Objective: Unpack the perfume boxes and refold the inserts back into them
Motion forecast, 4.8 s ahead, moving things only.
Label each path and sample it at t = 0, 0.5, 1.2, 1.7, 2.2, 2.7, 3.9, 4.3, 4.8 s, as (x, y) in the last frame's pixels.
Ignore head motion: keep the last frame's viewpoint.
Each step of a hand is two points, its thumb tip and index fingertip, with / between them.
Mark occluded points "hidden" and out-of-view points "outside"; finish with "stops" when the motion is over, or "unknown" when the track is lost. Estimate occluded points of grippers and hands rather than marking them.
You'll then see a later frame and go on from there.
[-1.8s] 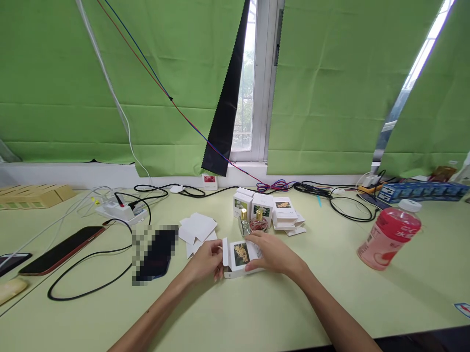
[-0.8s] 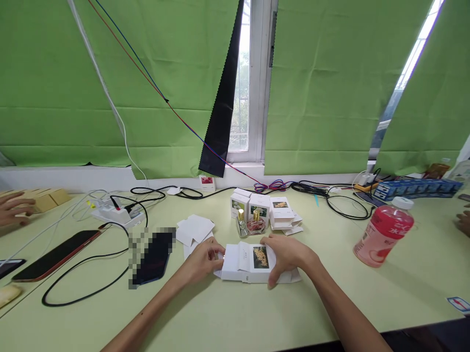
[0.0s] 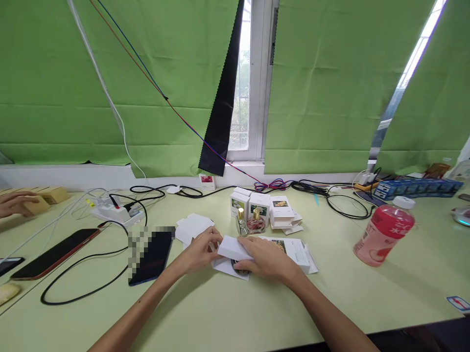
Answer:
white perfume box with yellow flower picture: (290, 254) (290, 254) (290, 254) (290, 254) (290, 254) (288, 259) (282, 225) (280, 215) (280, 205)
white cardboard insert: (232, 254) (231, 235) (247, 206) (231, 209) (187, 215) (195, 231) (202, 232) (203, 229) (191, 224)
clear perfume bottle with gold cap: (239, 267) (233, 255) (234, 230) stops
left hand: (226, 253)/(225, 252) (228, 242)/(225, 240) (232, 218)/(232, 217) (233, 218)/(233, 206) (188, 211)/(187, 211) (192, 224)/(184, 224) (193, 233)/(201, 224) (196, 229)/(204, 219) (205, 213)/(209, 208)
right hand: (236, 266)/(240, 253) (237, 239)/(233, 243) (257, 216)/(251, 215) (238, 228)/(242, 201) (257, 237)/(258, 232) (282, 274)/(277, 242) unknown

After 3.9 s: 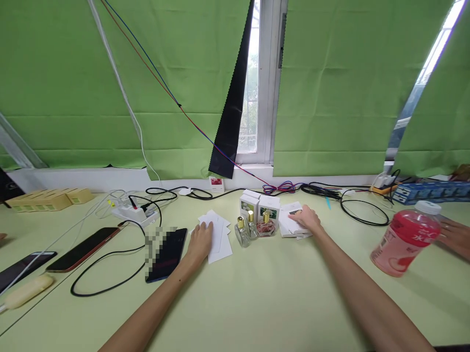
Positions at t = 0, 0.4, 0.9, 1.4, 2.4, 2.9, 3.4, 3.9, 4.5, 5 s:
white perfume box with yellow flower picture: (293, 227) (291, 218) (296, 207) stops
white cardboard insert: (213, 233) (215, 229) (204, 223) stops
clear perfume bottle with gold cap: (242, 233) (242, 233) (242, 233) (242, 226) (245, 227) (235, 227) (233, 228) (232, 226) (232, 222) (232, 228)
clear perfume bottle with gold cap: (252, 227) (252, 227) (252, 227) (252, 222) (253, 225) (242, 224) (239, 228) (239, 225) hidden hidden
pink perfume bottle with gold cap: (266, 227) (266, 227) (266, 227) (264, 225) (261, 224) (248, 220) (236, 217) stops
left hand: (204, 234)/(211, 224) (207, 229)/(215, 220) (216, 214)/(220, 209) (255, 236)/(245, 213) (260, 237)/(253, 225) (250, 229)/(242, 227) (246, 237)/(235, 220) (241, 230)/(225, 214) (247, 232)/(248, 226) (254, 236)/(257, 228)

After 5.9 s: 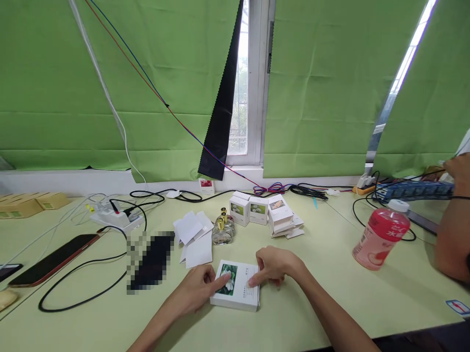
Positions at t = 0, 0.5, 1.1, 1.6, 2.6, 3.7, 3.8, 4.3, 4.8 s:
white perfume box with dark green flower picture: (236, 285) (239, 284) (242, 281) (247, 277) (277, 265) (296, 207) (290, 200) (281, 214) (279, 209)
white cardboard insert: hidden hidden hidden hidden (252, 268) (185, 215) (189, 226) (198, 242) (197, 235)
left hand: (230, 273)/(212, 284) (232, 275)/(218, 280) (231, 279)/(231, 280) (238, 289)/(242, 284) (231, 238)/(231, 239) (169, 207)/(168, 220) (179, 210)/(174, 222) (201, 222)/(194, 215) (201, 226)/(201, 225)
right hand: (249, 294)/(265, 279) (272, 294)/(279, 269) (244, 317)/(236, 267) (254, 313)/(241, 264) (280, 290)/(276, 254) (286, 216)/(295, 195) (281, 201)/(295, 188) (274, 214)/(289, 208) (273, 200)/(277, 202)

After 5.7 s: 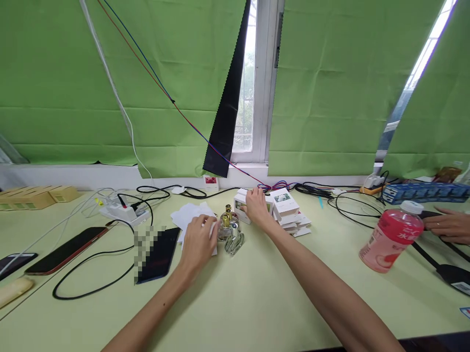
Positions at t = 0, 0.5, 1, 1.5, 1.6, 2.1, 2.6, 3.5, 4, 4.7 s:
white perfume box with light green flower picture: (243, 207) (250, 220) (263, 251) (259, 257) (261, 256) (245, 282) (245, 283) (255, 278) (259, 281) (279, 275)
left hand: (218, 223)/(217, 223) (233, 242)/(228, 241) (232, 237)/(228, 233) (258, 249)/(255, 247) (258, 247)/(254, 247) (236, 263)/(226, 279) (230, 262)/(219, 274) (240, 288)/(246, 281) (240, 288)/(240, 280) (242, 278)/(243, 278)
right hand: (242, 206)/(248, 197) (251, 218)/(254, 208) (270, 252)/(267, 240) (260, 257)/(256, 234) (262, 263)/(258, 237) (262, 286)/(274, 274) (266, 285)/(268, 263) (262, 307)/(243, 260) (267, 311)/(245, 260) (286, 305)/(264, 254)

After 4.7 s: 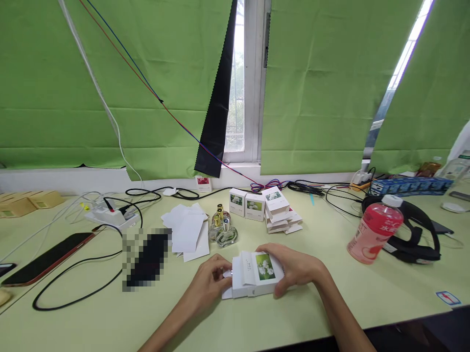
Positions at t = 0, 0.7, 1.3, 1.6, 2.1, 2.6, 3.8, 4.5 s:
white perfume box with light green flower picture: (266, 272) (309, 268) (309, 268) (309, 268) (309, 268) (298, 296) (278, 216) (279, 209)
white cardboard insert: (235, 278) (241, 277) (254, 270) (254, 268) (234, 288) (177, 228) (192, 223) (194, 220)
clear perfume bottle with silver cap: hidden (224, 275) (223, 257) (229, 246) (226, 242) stops
left hand: (234, 277)/(235, 277) (228, 274)/(221, 276) (224, 242)/(225, 241) (229, 234)/(236, 233) (235, 272)/(229, 256) (174, 223)/(168, 219) (197, 225)/(200, 215) (199, 223)/(196, 214)
right hand: (277, 301)/(257, 253) (242, 306)/(235, 259) (252, 289)/(251, 253) (255, 287)/(252, 250) (256, 288)/(249, 233) (288, 290)/(285, 269) (281, 208)/(286, 209) (248, 200)/(253, 192)

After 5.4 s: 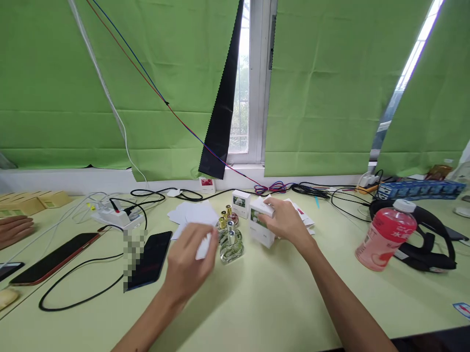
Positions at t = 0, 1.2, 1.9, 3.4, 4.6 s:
white perfume box with light green flower picture: (261, 223) (246, 279) (247, 299) (264, 293) (293, 283)
left hand: (214, 237)/(217, 238) (242, 261)/(235, 266) (218, 284)/(228, 287) (245, 302)/(250, 297) (234, 267)/(230, 265)
right hand: (263, 215)/(263, 208) (268, 301)/(264, 271) (247, 298)/(244, 262) (276, 325)/(252, 271) (299, 314)/(275, 261)

